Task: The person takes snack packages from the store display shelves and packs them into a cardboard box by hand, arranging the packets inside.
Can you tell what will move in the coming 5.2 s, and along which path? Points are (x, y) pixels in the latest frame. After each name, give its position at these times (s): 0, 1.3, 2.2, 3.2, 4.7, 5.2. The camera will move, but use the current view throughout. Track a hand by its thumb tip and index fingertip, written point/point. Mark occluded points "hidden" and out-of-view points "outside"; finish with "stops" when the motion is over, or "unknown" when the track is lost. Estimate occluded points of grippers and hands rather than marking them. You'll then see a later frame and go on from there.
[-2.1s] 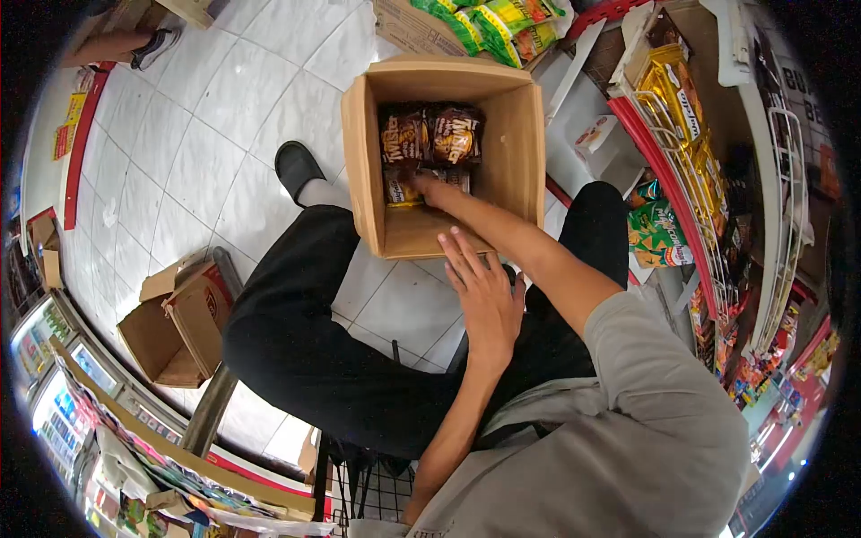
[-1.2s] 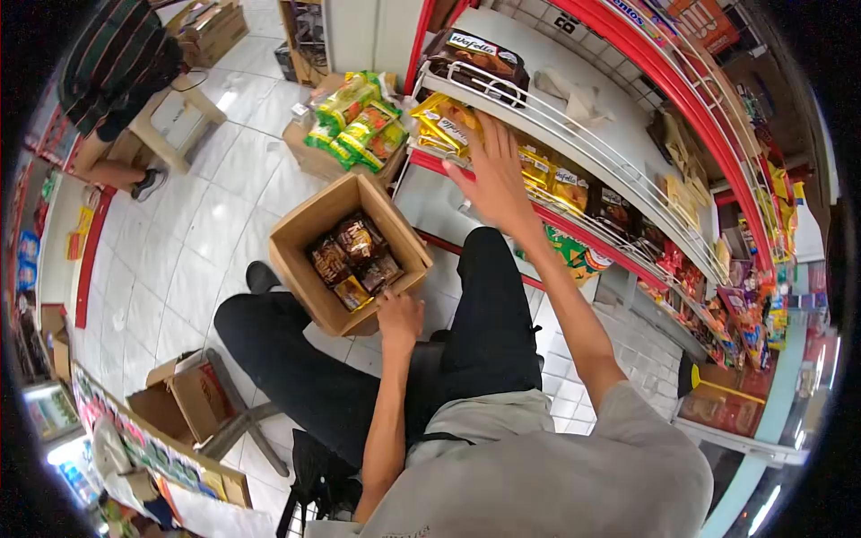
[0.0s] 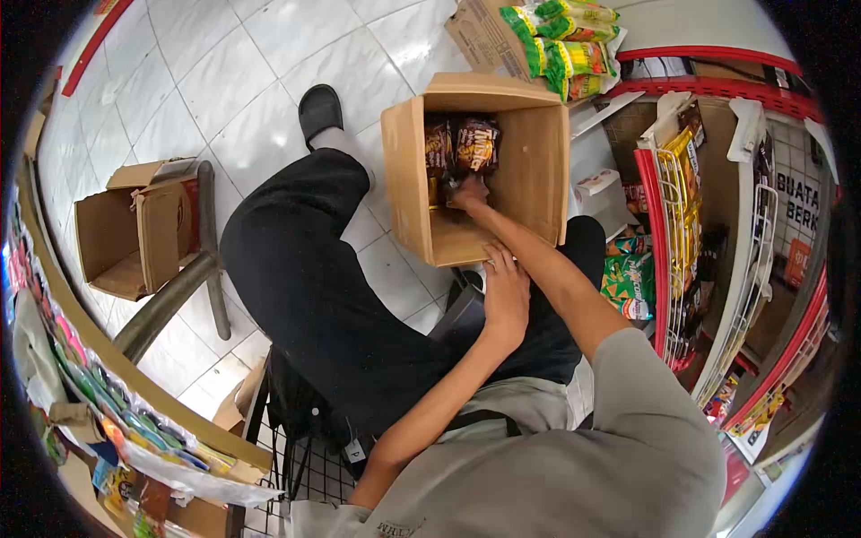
yellow Wafello packet: (681, 164) (684, 163) (433, 196) stops
dark brown Twister bag: (475, 144) (475, 144) (475, 144) (479, 151) (469, 135) (459, 133)
left hand: (519, 286)/(507, 255) (510, 280)/(510, 260) (511, 278)/(509, 253) (518, 277)/(514, 258) (524, 269)/(523, 248) (527, 266)/(525, 247)
right hand: (443, 200)/(457, 195) (690, 192)/(711, 168) (426, 213)/(439, 204) (489, 165)/(487, 151) (475, 156)/(461, 117) (472, 144)/(455, 116)

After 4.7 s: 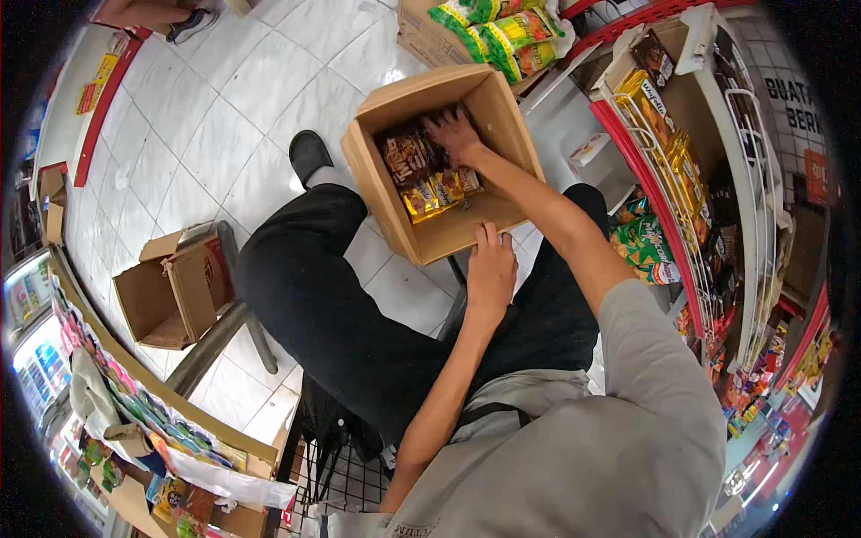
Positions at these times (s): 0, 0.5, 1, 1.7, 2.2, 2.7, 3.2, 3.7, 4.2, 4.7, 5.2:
yellow Wafello packet: (682, 164) (682, 164) (682, 164) (679, 161) (689, 166) (600, 273) (499, 251) (466, 194) (460, 194) stops
left hand: (508, 259)/(502, 239) (510, 256)/(503, 237) (521, 254)/(513, 233) (522, 262)/(519, 239) (511, 272)/(512, 251) (556, 302)/(549, 271) (489, 261)/(481, 239) (424, 228)/(395, 214) (416, 223)/(392, 211) (425, 223)/(399, 214) (414, 221)/(390, 211)
right hand: (453, 159)/(428, 126) (450, 148)/(426, 126) (471, 153)/(451, 122) (702, 207)/(725, 187) (707, 211)/(723, 187) (635, 308)/(645, 304) (529, 306)/(545, 272) (458, 188)/(469, 189) (462, 190)/(464, 188) (457, 194)/(458, 189) (540, 187)/(540, 165)

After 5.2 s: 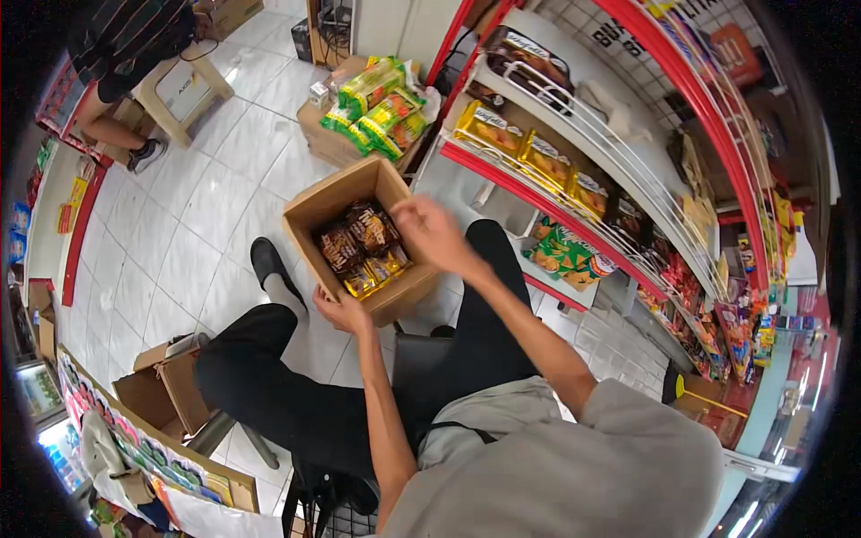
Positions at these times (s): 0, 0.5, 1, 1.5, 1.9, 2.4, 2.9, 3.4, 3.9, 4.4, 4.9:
open cardboard box: (361, 239) (368, 245) (364, 242) (362, 245) (361, 242) (360, 240) (361, 241) (364, 242) (374, 237) (379, 249) (374, 250)
brown Wafello packet: (486, 94) (473, 77) (345, 131) (357, 284) stops
left hand: (340, 290)/(320, 287) (340, 294)/(324, 283) (331, 285)/(315, 277) (326, 291)/(318, 281) (329, 285)/(319, 279) (329, 286)/(318, 278) (329, 286)/(314, 278) (335, 293)/(318, 284) (349, 263)/(329, 254) (461, 278)/(450, 243) (446, 293)/(433, 256)
right hand: (405, 227)/(401, 211) (454, 82)/(477, 68) (348, 153)/(349, 122) (355, 294)/(359, 283) (361, 301)/(351, 289) (387, 279)/(383, 271) (390, 283)/(392, 279) (371, 294)/(379, 287) (388, 268)/(377, 259) (690, 283)/(694, 272) (702, 230)/(705, 207)

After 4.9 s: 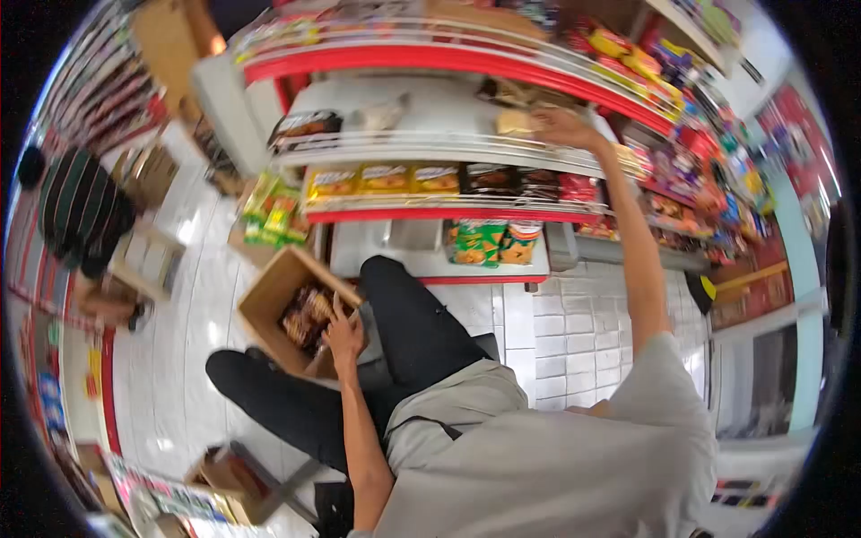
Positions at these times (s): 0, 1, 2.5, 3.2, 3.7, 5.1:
beige Twister packet: (522, 124) (356, 317) hidden hidden hidden hidden
beige Twister packet: hidden hidden (508, 89) (433, 119) (325, 300) (346, 324)
left hand: (359, 320)/(334, 296) (342, 347)/(328, 340) (367, 309)/(349, 299) (358, 337)/(340, 324) (351, 351)/(333, 336) (355, 338)/(342, 335)
right hand: (534, 133)/(532, 112) (359, 324)/(357, 316) (490, 115)/(492, 100) (448, 138)/(462, 97) (319, 315)/(325, 310) (356, 335)/(358, 330)

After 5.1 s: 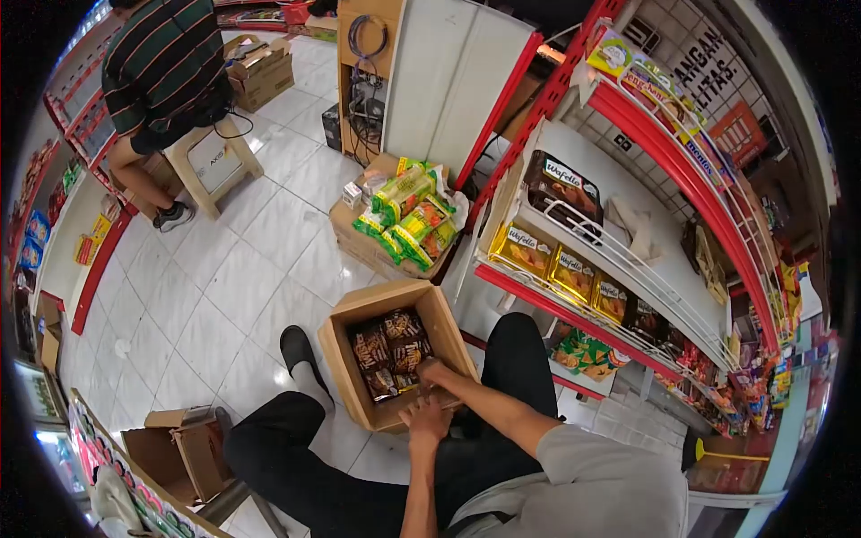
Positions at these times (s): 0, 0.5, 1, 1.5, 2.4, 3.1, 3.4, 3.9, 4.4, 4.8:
open cardboard box: (397, 354) (400, 357) (401, 355) (415, 362) (409, 368) (401, 366) (397, 362) stops
yellow Wafello packet: (523, 250) (523, 250) (523, 250) (523, 250) (528, 253) (456, 361) (415, 380) (412, 375) (407, 377) (397, 378)
left hand: (451, 411)/(433, 396) (455, 414)/(436, 402) (450, 411)/(431, 397) (491, 400)/(474, 376) (475, 406)/(467, 384) (446, 423)/(433, 403) (448, 423)/(433, 404) (448, 419)/(434, 404) stops
right hand: (426, 385)/(429, 378) (425, 378)/(424, 376) (414, 388)/(421, 384) (591, 393)/(585, 380) (531, 261)/(537, 228) (482, 355)/(474, 346) (398, 376)/(401, 361) (415, 359)/(411, 361) (409, 365)/(417, 361) (401, 367)/(415, 365)

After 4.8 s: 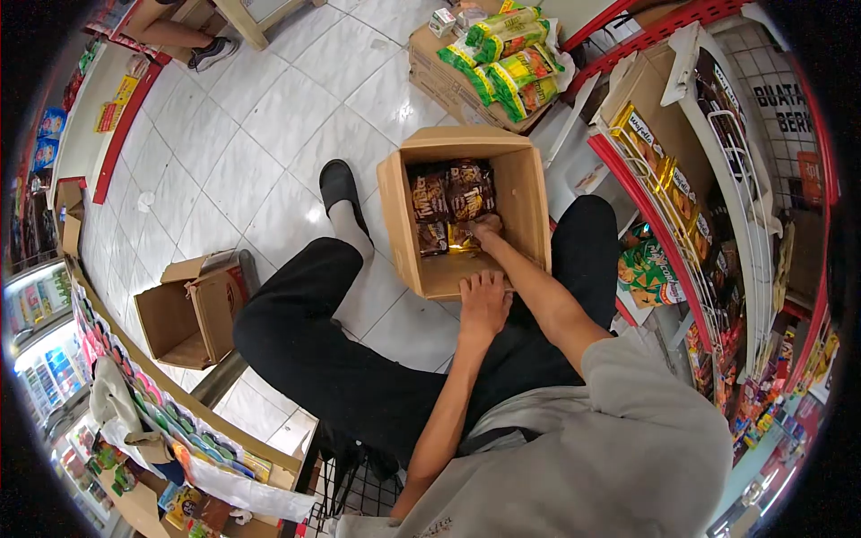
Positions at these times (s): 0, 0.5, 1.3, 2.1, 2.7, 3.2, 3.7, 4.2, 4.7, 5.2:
open cardboard box: (464, 213) (465, 213) (467, 213) (472, 215) (472, 213) (472, 215) (471, 212) (479, 215) (490, 224) (483, 232)
dark brown Twister bag: (468, 176) (468, 176) (468, 176) (468, 176) (468, 180) (471, 180) (472, 186) (476, 194) stops
left hand: (507, 294)/(497, 277) (510, 292)/(499, 273) (514, 292)/(504, 275) (516, 292)/(507, 273) (515, 296)/(506, 275) (513, 298)/(507, 276) (515, 298)/(507, 274) (541, 261)/(524, 241) (553, 267)/(539, 264) (552, 284)/(534, 274)
right hand: (460, 223)/(475, 224) (476, 253)/(481, 235) (492, 249)/(487, 235) (472, 195)/(484, 195) (472, 199)/(484, 173) (471, 195)/(482, 168) (451, 174)/(465, 167) (569, 271)/(563, 242) (684, 205)/(700, 188) (697, 232)/(712, 215)

